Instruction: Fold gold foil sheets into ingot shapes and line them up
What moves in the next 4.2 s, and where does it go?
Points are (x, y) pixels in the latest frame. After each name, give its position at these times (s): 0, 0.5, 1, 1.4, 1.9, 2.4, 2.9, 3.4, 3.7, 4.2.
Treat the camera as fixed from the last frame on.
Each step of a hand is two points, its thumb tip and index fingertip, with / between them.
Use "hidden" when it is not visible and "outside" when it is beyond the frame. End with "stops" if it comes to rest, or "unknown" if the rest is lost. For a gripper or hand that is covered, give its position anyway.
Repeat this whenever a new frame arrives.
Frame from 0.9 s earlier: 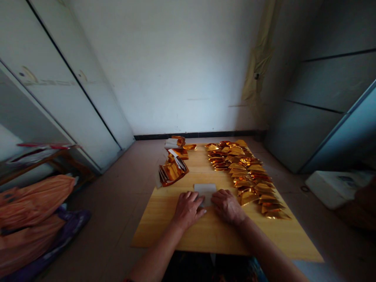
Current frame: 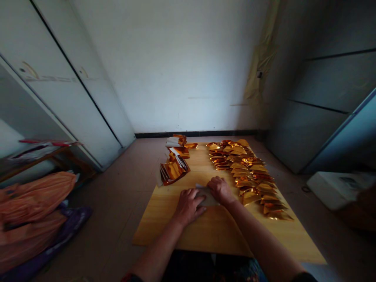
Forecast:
left hand: (207, 209)/(206, 198) (205, 208)/(206, 199) (205, 209)/(208, 198) (204, 208)/(208, 197) (204, 204)/(205, 197) (206, 206)/(206, 199) (206, 201)/(207, 199) (204, 206)/(209, 200) stops
right hand: (211, 188)/(209, 188) (209, 194)/(206, 193) (212, 197)/(212, 199) (215, 201)/(211, 199) (215, 206)/(211, 199) (213, 202)/(212, 200) (214, 203)/(212, 201) (214, 197)/(212, 199) stops

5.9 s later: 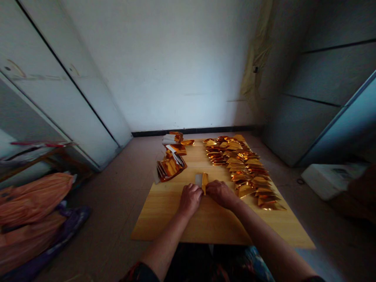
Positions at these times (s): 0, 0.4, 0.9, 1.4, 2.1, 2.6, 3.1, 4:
left hand: (202, 192)/(203, 194) (203, 198)/(203, 196) (202, 193)/(201, 195) (201, 192)/(201, 195) (197, 199)/(202, 196) (199, 203)/(202, 195) (199, 203)/(204, 194) (201, 195)/(201, 197)
right hand: (210, 192)/(208, 196) (209, 192)/(208, 195) (208, 194)/(205, 193) (206, 191)/(204, 192) (204, 187)/(205, 189) (204, 187)/(205, 188) (206, 186)/(205, 187) (209, 186)/(205, 188)

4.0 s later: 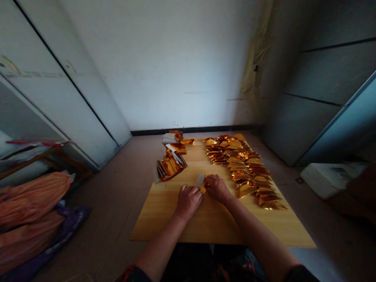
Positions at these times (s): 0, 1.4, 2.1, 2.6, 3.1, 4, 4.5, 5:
left hand: (202, 195)/(201, 197) (193, 187)/(196, 187) (197, 196)/(202, 191) (198, 194)/(201, 191) (198, 190)/(199, 191) (197, 195)/(201, 192) (197, 196)/(200, 194) (197, 195)/(203, 190)
right hand: (209, 186)/(206, 187) (206, 194)/(206, 194) (207, 193)/(207, 194) (206, 195)/(206, 193) (207, 191)/(207, 192) (208, 187)/(207, 188) stops

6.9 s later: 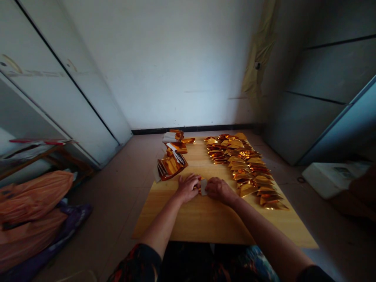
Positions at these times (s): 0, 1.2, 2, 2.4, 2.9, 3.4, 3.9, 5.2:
left hand: (196, 189)/(200, 188) (199, 190)/(199, 189) (201, 192)/(202, 181) (201, 192)/(199, 188) (202, 192)/(200, 187) (202, 193)/(201, 179) (201, 194)/(201, 188) (201, 193)/(203, 187)
right hand: (209, 193)/(206, 191) (205, 190)/(203, 193) (204, 193)/(203, 196) (205, 189)/(204, 189) (204, 187)/(204, 188) (202, 188)/(203, 185) (202, 188)/(204, 183) (205, 186)/(206, 185)

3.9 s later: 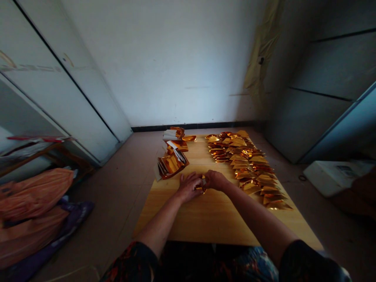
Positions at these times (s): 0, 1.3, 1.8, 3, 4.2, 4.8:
left hand: (203, 192)/(203, 186) (203, 192)/(204, 186) (203, 192)/(203, 187) (195, 189)/(201, 184) (195, 181)/(200, 180) (196, 180)/(200, 178)
right hand: (204, 187)/(206, 181) (207, 185)/(208, 184) (210, 187)/(208, 184) (205, 191)/(206, 196) (214, 183)/(212, 185) (215, 183)/(213, 183)

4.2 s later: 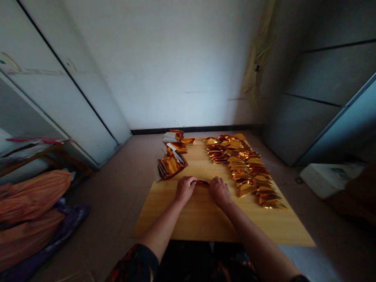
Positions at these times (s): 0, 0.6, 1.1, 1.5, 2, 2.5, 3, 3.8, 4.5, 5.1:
left hand: (193, 182)/(198, 181) (195, 181)/(199, 179) (196, 181)/(198, 179) (196, 181)/(197, 179) (196, 180)/(197, 180) (196, 182)/(200, 180) (199, 183)/(203, 182) (197, 184)/(202, 181) (196, 186)/(201, 185) (197, 192)/(200, 187)

